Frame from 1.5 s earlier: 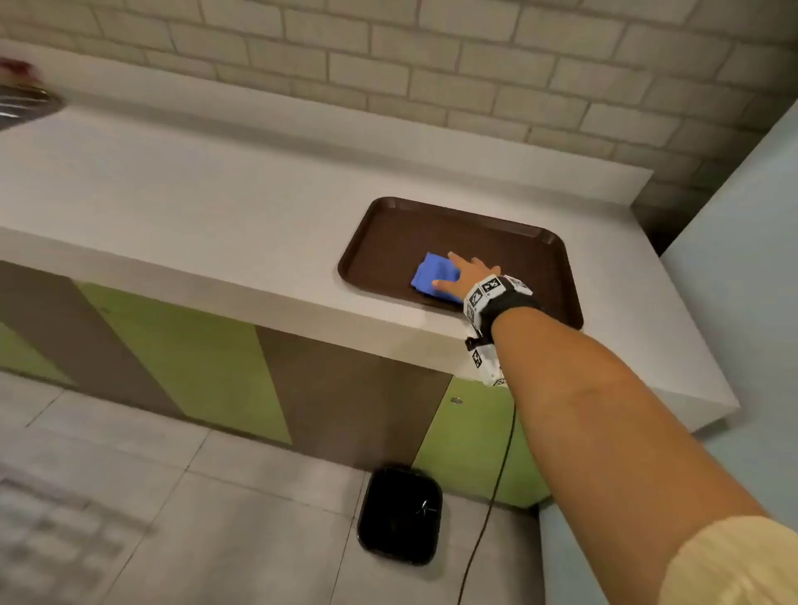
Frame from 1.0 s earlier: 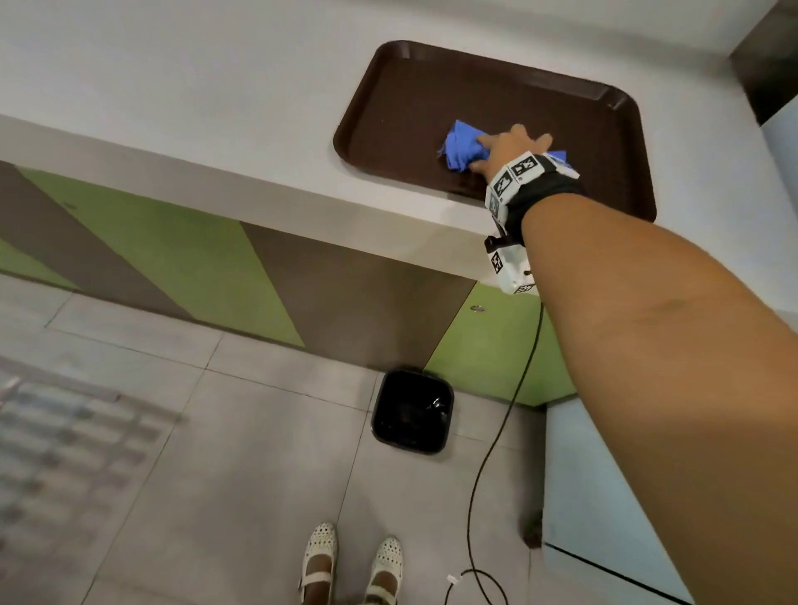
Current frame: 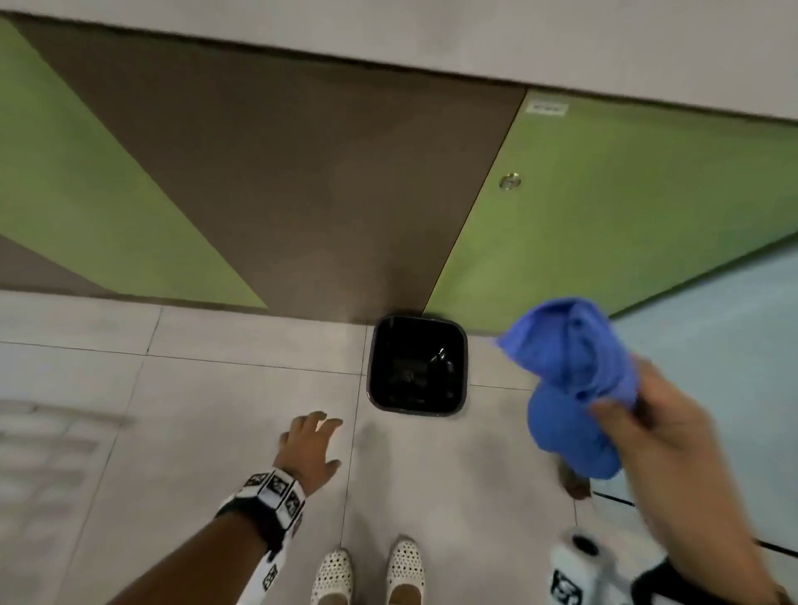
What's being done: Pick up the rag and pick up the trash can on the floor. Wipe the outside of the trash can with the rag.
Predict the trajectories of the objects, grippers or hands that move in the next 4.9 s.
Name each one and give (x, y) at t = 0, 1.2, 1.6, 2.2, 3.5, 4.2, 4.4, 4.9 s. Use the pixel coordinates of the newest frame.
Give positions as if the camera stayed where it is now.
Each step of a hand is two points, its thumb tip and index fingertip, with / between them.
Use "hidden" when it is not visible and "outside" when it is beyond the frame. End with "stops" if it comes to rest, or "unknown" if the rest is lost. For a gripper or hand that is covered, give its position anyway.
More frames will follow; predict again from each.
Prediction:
blue rag: (576, 380) (437, 391) (449, 368) (460, 346) (466, 383) (489, 417) (485, 400) (459, 385)
black plastic trash can: (418, 364) (419, 395) (434, 410) (428, 409) (429, 403) (433, 398) (424, 401) (416, 390)
left hand: (342, 455)/(340, 414) (415, 405)/(409, 404) (426, 399)/(427, 403) (422, 393)/(412, 397) (403, 381)/(397, 393) (405, 395)/(399, 402) (415, 396)/(423, 367) (434, 371)/(422, 387)
right hand: (597, 393)/(607, 381) (426, 405)/(451, 376) (436, 370)/(444, 359) (453, 347)/(461, 333) (457, 385)/(477, 380) (495, 394)/(484, 409) (491, 394)/(482, 402) (461, 388)/(463, 381)

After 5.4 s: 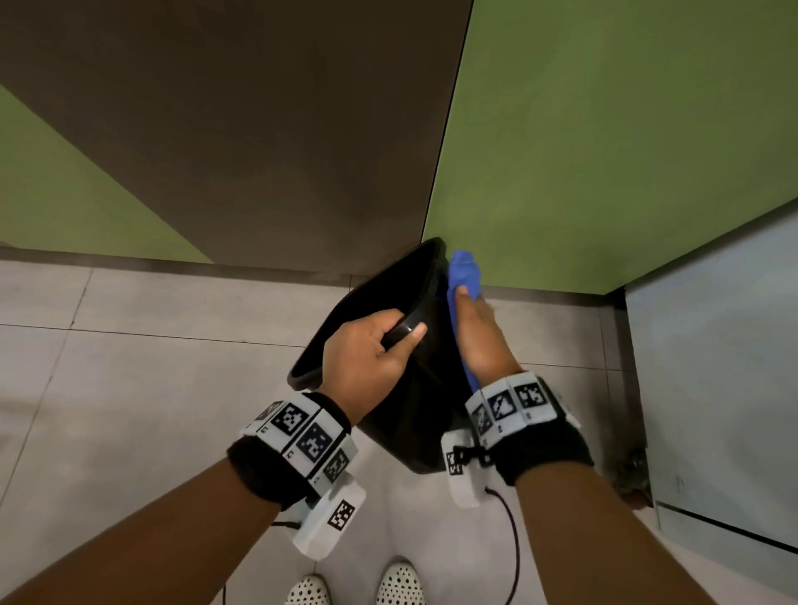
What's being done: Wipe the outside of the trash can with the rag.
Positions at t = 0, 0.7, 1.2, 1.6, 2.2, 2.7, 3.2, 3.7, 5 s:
blue rag: (461, 293) (451, 316) (453, 327) (443, 329) (485, 327) (462, 300) (468, 315) (472, 276) (492, 303)
black plastic trash can: (405, 362) (396, 369) (392, 351) (392, 346) (402, 355) (416, 371) (428, 372) (438, 347) (427, 326)
left hand: (423, 325)/(403, 356) (392, 320)/(381, 345) (416, 300)/(362, 329) (427, 286)/(373, 316) (433, 288)/(368, 314) (445, 306)/(428, 316) (420, 343)/(394, 347) (435, 313)/(431, 320) (407, 273)/(388, 314)
right hand: (463, 287)/(464, 281) (447, 297)/(465, 285) (456, 303)/(473, 299) (451, 298)/(467, 293) (483, 313)/(497, 314) (468, 270)/(471, 248) (463, 269)/(474, 290) (472, 273)/(490, 245) (471, 302)/(515, 284)

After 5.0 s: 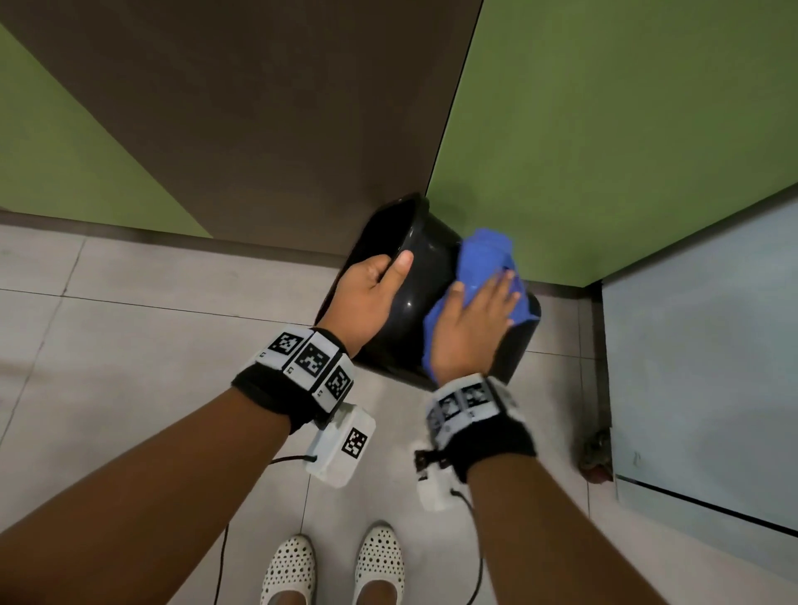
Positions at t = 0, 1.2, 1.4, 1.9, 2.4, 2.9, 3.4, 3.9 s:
blue rag: (480, 284) (505, 358) (495, 341) (408, 339) (407, 338) (460, 345) (452, 341) (401, 328)
black plastic trash can: (421, 299) (420, 327) (413, 325) (407, 337) (406, 338) (401, 332) (406, 332) (416, 340)
left hand: (405, 251)/(387, 287) (382, 254)/(381, 273) (367, 284)/(376, 290) (382, 326)/(391, 328) (372, 329)/(381, 336) (367, 336)/(379, 338) (371, 343)/(381, 336) (375, 360)/(393, 344)
right hand: (461, 282)/(502, 268) (521, 343)/(517, 339) (500, 333)/(518, 315) (396, 330)/(418, 310) (390, 329)/(410, 312) (456, 342)/(480, 340) (444, 334)/(468, 322) (387, 321)/(401, 301)

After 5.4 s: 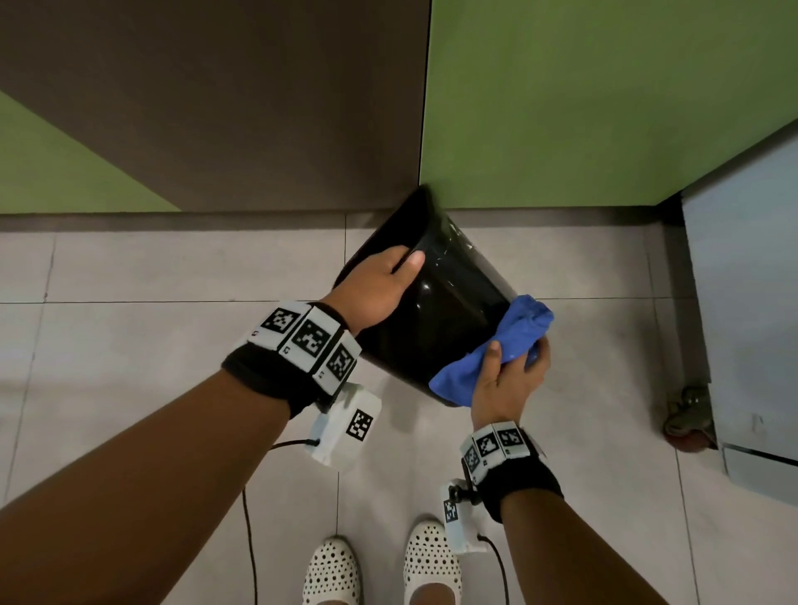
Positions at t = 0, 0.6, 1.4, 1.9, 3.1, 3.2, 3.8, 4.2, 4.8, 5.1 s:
blue rag: (499, 347) (452, 273) (476, 292) (472, 273) (430, 265) (425, 269) (435, 274) (493, 323) (475, 299) (424, 292)
black plastic trash can: (433, 297) (428, 290) (417, 287) (418, 281) (425, 302) (425, 303) (416, 316) (417, 281) (401, 277) (410, 279)
left hand: (423, 248)/(427, 265) (406, 268)/(406, 301) (394, 267)/(400, 279) (385, 251)/(393, 277) (393, 301)/(400, 301) (399, 307)/(408, 302) (404, 313)/(439, 282) (380, 348)/(406, 326) (382, 331)/(407, 299) (375, 328)/(396, 304)
right hand: (495, 339)/(536, 331) (454, 251)/(470, 246) (464, 274)/(501, 270) (462, 256)/(496, 249) (420, 254)/(442, 242) (397, 255)/(414, 216) (441, 265)/(425, 282) (508, 312)/(520, 311) (474, 278)/(493, 276) (410, 281)/(441, 254)

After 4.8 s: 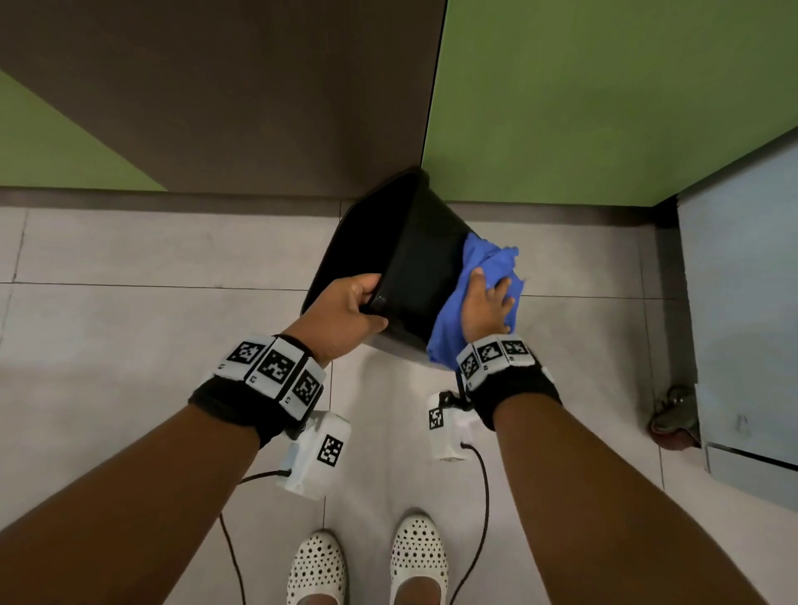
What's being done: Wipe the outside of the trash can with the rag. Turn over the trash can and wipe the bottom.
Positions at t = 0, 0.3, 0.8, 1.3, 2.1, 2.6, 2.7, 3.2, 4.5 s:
blue rag: (474, 293) (423, 284) (420, 292) (483, 272) (517, 301) (555, 302) (553, 300) (520, 309) (471, 255)
black plastic trash can: (401, 268) (411, 271) (411, 279) (407, 279) (402, 296) (438, 290) (447, 283) (437, 293) (422, 288)
left hand: (380, 323)/(407, 291) (373, 320)/(396, 296) (357, 256)/(376, 268) (355, 258)/(366, 273) (299, 262)/(332, 286) (334, 285)/(331, 287) (359, 271)/(337, 282) (370, 280)/(386, 307) (376, 294)/(362, 258)
right hand: (474, 272)/(492, 271) (409, 273)/(441, 247) (394, 297)/(428, 257) (487, 255)/(520, 221) (499, 270)/(511, 256) (566, 278)/(564, 262) (573, 264)/(577, 245) (509, 285)/(542, 252) (452, 254)/(466, 219)

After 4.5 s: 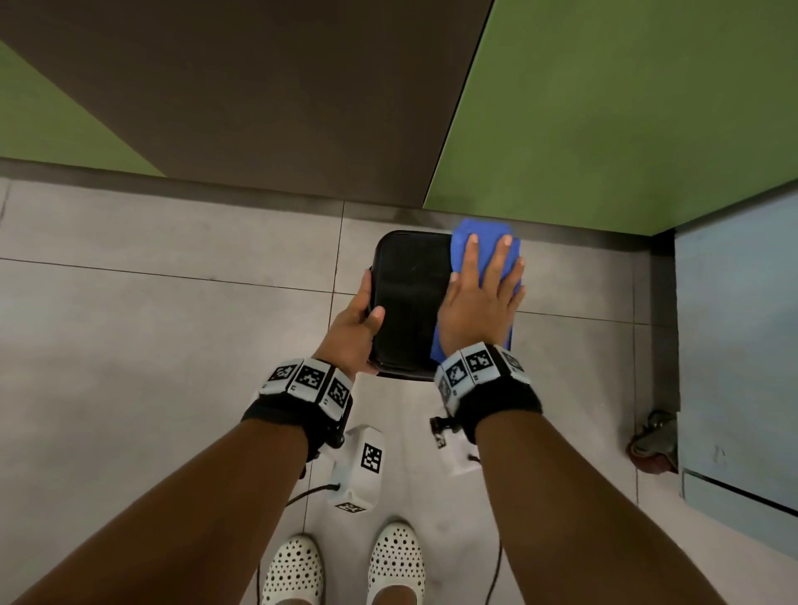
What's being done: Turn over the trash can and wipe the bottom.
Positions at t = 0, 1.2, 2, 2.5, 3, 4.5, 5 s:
blue rag: (478, 274) (428, 236) (473, 251) (478, 266) (437, 240) (476, 309) (405, 255)
black plastic trash can: (426, 303) (414, 313) (419, 323) (426, 323) (416, 317) (412, 309) (402, 322)
left hand: (380, 306)/(368, 268) (389, 345)/(369, 355) (387, 265)/(375, 250) (386, 267)/(376, 253) (373, 327)/(354, 332) (370, 282)/(362, 279) (384, 313)/(331, 273)
right hand: (459, 272)/(475, 238) (445, 248)/(420, 208) (467, 265)/(481, 230) (463, 292)/(474, 240) (454, 270)/(435, 223) (461, 313)/(497, 273) (406, 281)/(371, 231)

